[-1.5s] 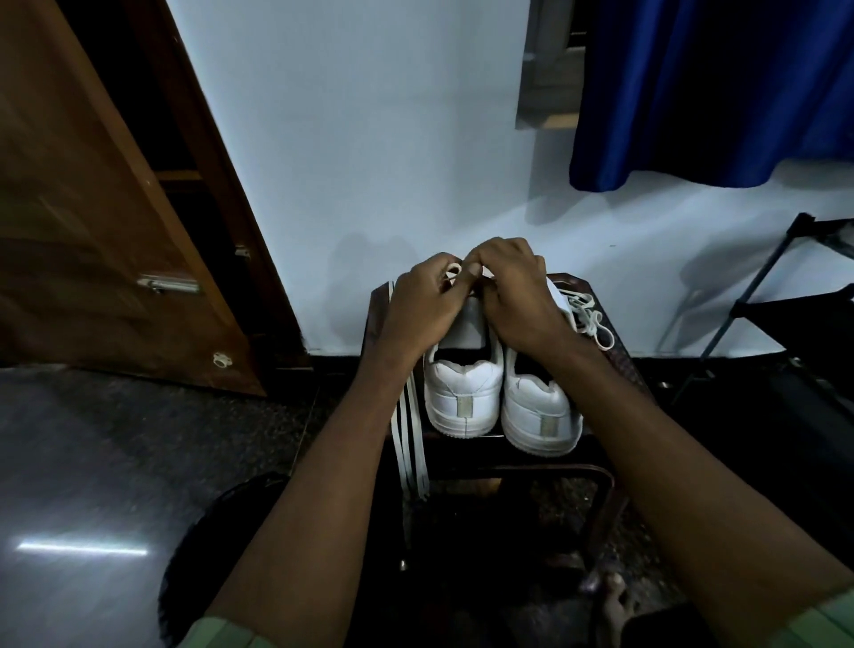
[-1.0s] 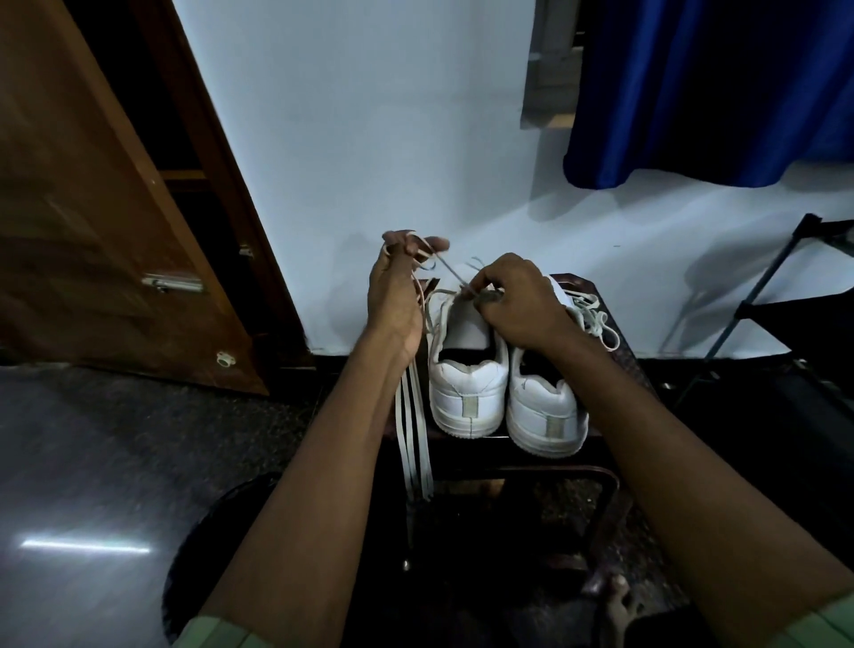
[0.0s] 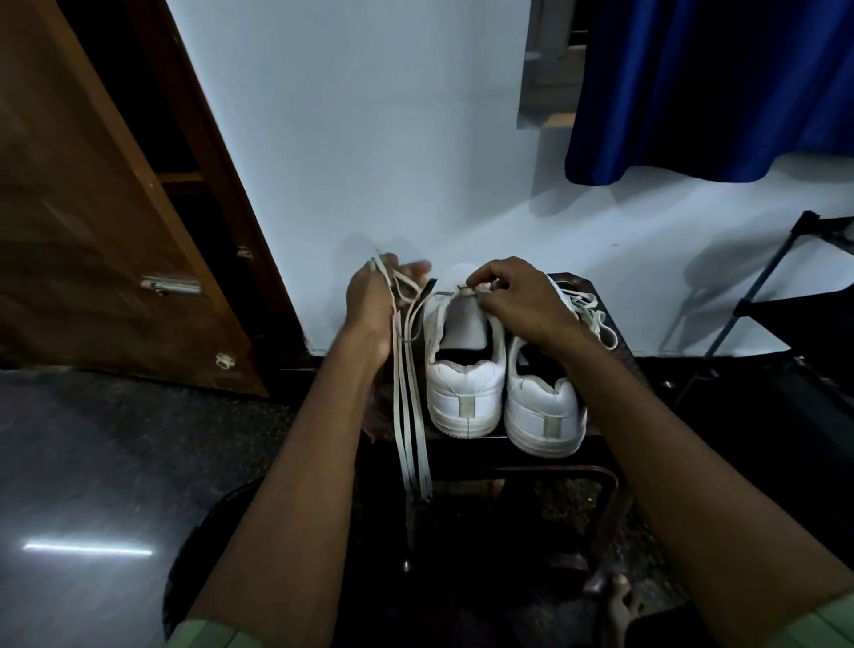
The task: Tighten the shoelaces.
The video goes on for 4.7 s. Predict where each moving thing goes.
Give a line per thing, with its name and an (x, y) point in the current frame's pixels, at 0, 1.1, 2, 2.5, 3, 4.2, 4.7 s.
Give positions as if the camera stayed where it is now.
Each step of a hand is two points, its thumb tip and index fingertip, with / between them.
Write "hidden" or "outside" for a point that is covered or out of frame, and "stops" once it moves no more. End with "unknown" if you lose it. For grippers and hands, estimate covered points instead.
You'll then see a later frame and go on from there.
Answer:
off-white worn shoelace: (404, 283) (426, 294) (435, 287) (405, 281) (396, 267) (421, 267) (571, 303)
left hand: (392, 268)/(400, 264) (445, 286)/(429, 308) (444, 283)/(426, 310) (427, 274)/(412, 289) (357, 228)/(398, 247) (438, 234)/(421, 284) (579, 236)/(588, 231)
right hand: (487, 300)/(470, 288) (474, 304)/(497, 290) (467, 299)/(492, 288) (473, 303)/(490, 288) (474, 305)/(488, 291) (482, 281)/(472, 228) (580, 225)/(553, 233)

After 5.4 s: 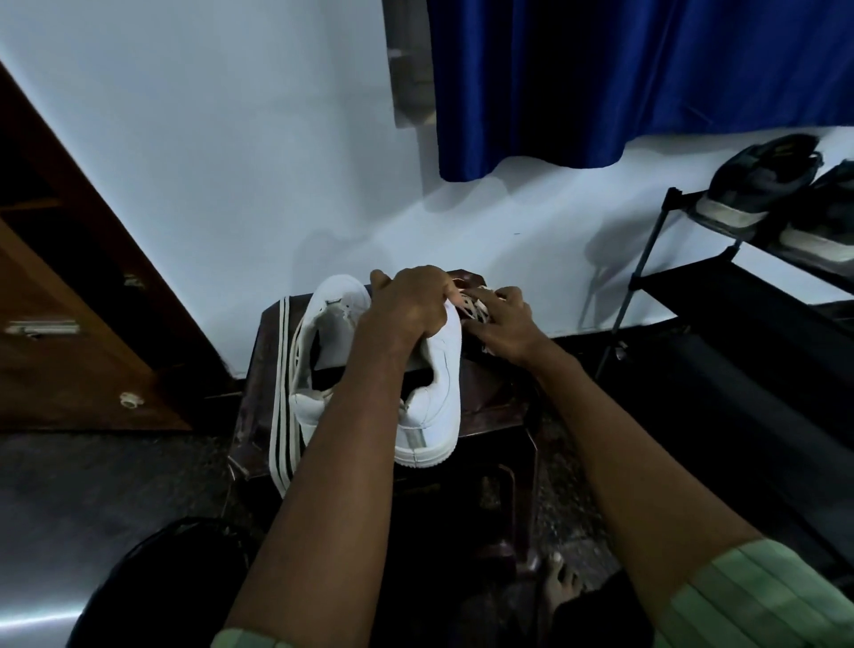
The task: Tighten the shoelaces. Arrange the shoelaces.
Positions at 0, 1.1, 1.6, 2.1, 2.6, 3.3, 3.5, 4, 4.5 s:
off-white worn shoelace: hidden (455, 285) (116, 464) (188, 575) hidden hidden hidden hidden hidden
off-white worn shoelace: (475, 309) (480, 252) (106, 444) (191, 573) hidden hidden hidden hidden hidden
flat white shoelace: (292, 394) (292, 394) (292, 394) (292, 394) (292, 394) (292, 394) (292, 394) (300, 422) (286, 435)
left hand: (424, 306)/(462, 301) (445, 311)/(454, 293) (102, 480)/(79, 453) outside/(75, 642) (142, 639)/(148, 616) (146, 415)/(162, 405) (233, 421)/(256, 419) (283, 488)/(278, 458) (255, 483)/(253, 458)
right hand: (465, 322)/(467, 294) (425, 251)/(443, 257) (109, 446)/(98, 434) (173, 580)/(186, 559) (207, 589)/(207, 567) (151, 415)/(135, 414) (245, 418)/(235, 404) (291, 503)/(316, 497) (263, 495)/(265, 491)

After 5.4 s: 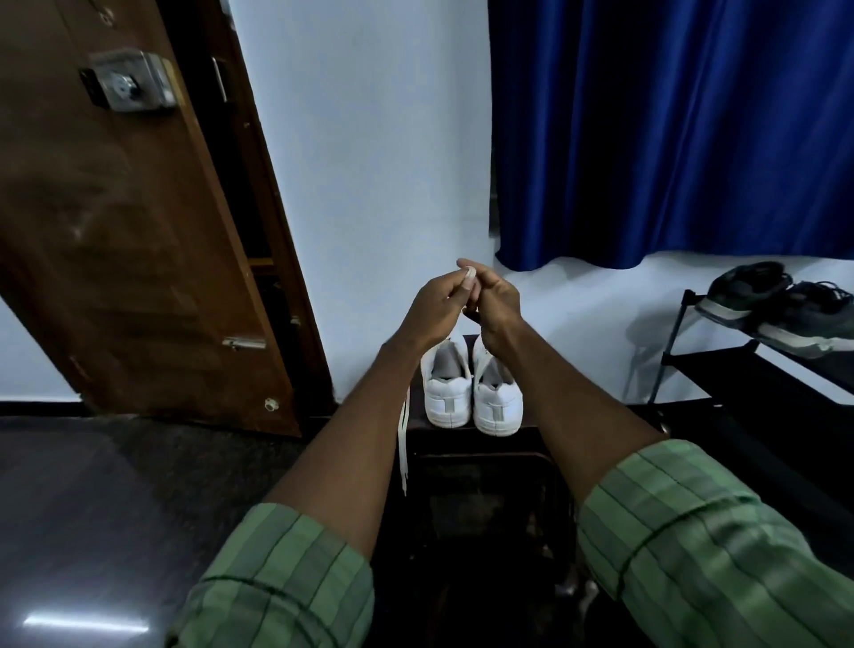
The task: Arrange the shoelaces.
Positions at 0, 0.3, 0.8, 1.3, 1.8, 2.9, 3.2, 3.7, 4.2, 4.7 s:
flat white shoelace: (470, 277) (459, 286) (527, 340) (499, 330) (499, 329) (500, 346) stops
left hand: (468, 278)/(466, 305) (432, 237)/(443, 258) (458, 319)/(476, 327) (493, 330)/(507, 331) (490, 334)/(496, 329) (489, 360)/(502, 349) (484, 361)/(497, 346) (487, 358)/(497, 343) (490, 352)/(489, 343) (484, 347)/(489, 345)
right hand: (474, 294)/(458, 273) (457, 301)/(451, 318) (578, 303)/(587, 291) (504, 332)/(499, 327) (514, 331)/(510, 338) (518, 342)/(517, 344) (513, 342)/(518, 342) (507, 340)/(511, 339) (509, 347)/(506, 349) (506, 351)/(499, 350)

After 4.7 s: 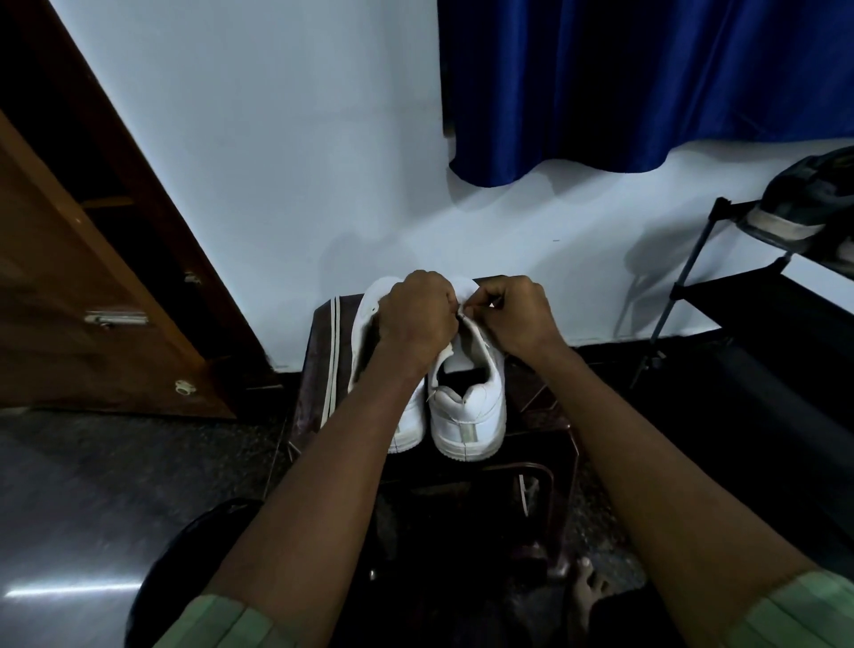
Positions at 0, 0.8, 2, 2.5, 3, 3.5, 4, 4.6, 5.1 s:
flat white shoelace: (463, 307) (461, 313) (530, 336) (470, 274) (451, 299) (444, 304) stops
left hand: (443, 312)/(451, 308) (443, 313)/(455, 309) (415, 321)/(434, 295) (419, 322)/(434, 294) (420, 314)/(434, 295) (417, 319)/(433, 295) (415, 315)/(432, 291) (422, 321)/(436, 294) (422, 319)/(434, 297)
right hand: (477, 315)/(466, 314) (478, 321)/(467, 313) (465, 297)/(458, 298) (469, 262)/(462, 261) (468, 307)/(459, 297) (462, 306)/(449, 298) (464, 308)/(450, 283) (459, 305)/(463, 291) (466, 307)/(480, 301)

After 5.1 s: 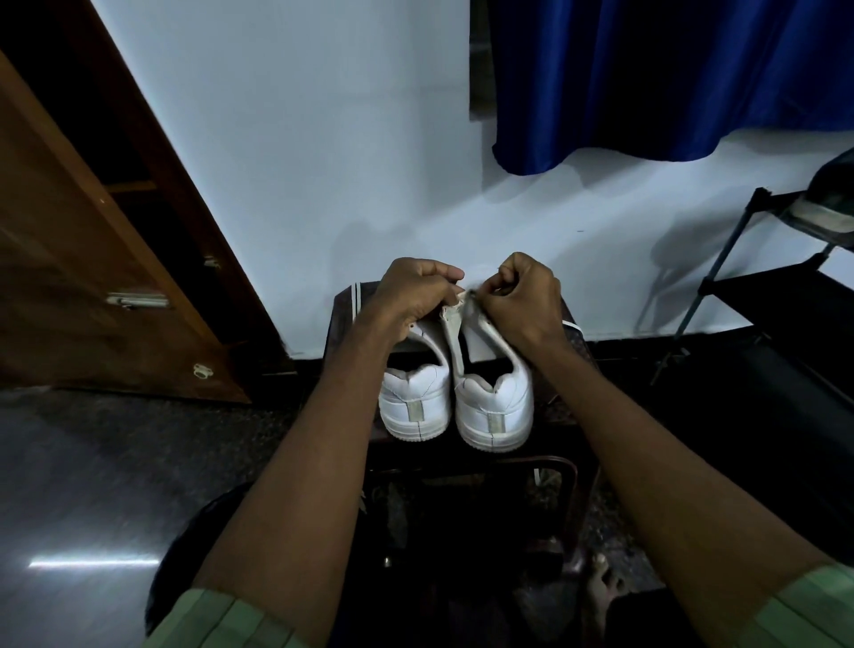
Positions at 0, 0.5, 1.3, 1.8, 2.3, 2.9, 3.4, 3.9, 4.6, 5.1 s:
flat white shoelace: (467, 293) (463, 295) (455, 294) (447, 269) (463, 275) (475, 293) (452, 260) (453, 260) (466, 266) (470, 274)
left hand: (447, 307)/(460, 284) (451, 293)/(459, 291) (419, 249)/(430, 253) (396, 199)/(424, 242) (468, 258)/(449, 286) (465, 277)/(426, 244) (434, 215)/(435, 249) (467, 240)/(467, 274) (481, 229)/(482, 264) (425, 243)/(444, 235)
right hand: (493, 296)/(509, 289) (485, 300)/(510, 294) (476, 307)/(477, 291) (475, 308)/(478, 291) (474, 303)/(477, 290) (471, 300)/(477, 291) (487, 295)/(525, 297) (476, 289)/(492, 305) (471, 289)/(457, 265) (514, 274)/(513, 269)

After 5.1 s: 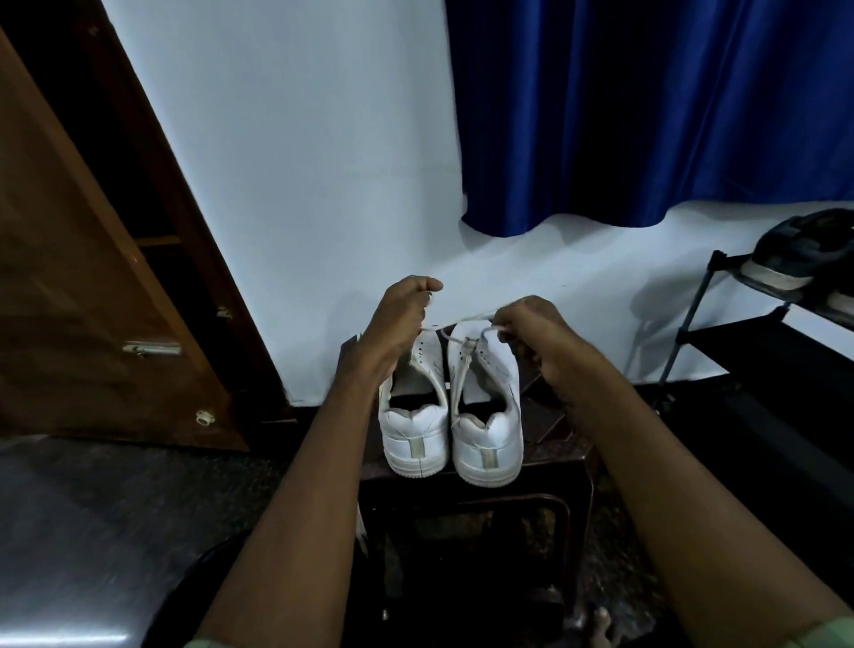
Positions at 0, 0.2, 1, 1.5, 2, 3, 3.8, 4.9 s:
flat white shoelace: (464, 325) (466, 332) (490, 335) (477, 296) (473, 297) (471, 305) (458, 306) (457, 319)
left hand: (425, 298)/(441, 292) (428, 295)/(454, 292) (435, 270)/(454, 262) (421, 278)/(419, 281) (409, 272)/(406, 284) (461, 287)/(473, 302) (450, 291)/(463, 292) (464, 291)/(463, 280)
right hand: (502, 325)/(501, 321) (485, 322)/(488, 282) (493, 292)/(502, 290) (513, 294)/(506, 286) (509, 308)/(507, 300) (487, 312)/(471, 295) (470, 322)/(474, 337) (462, 287)/(462, 302)

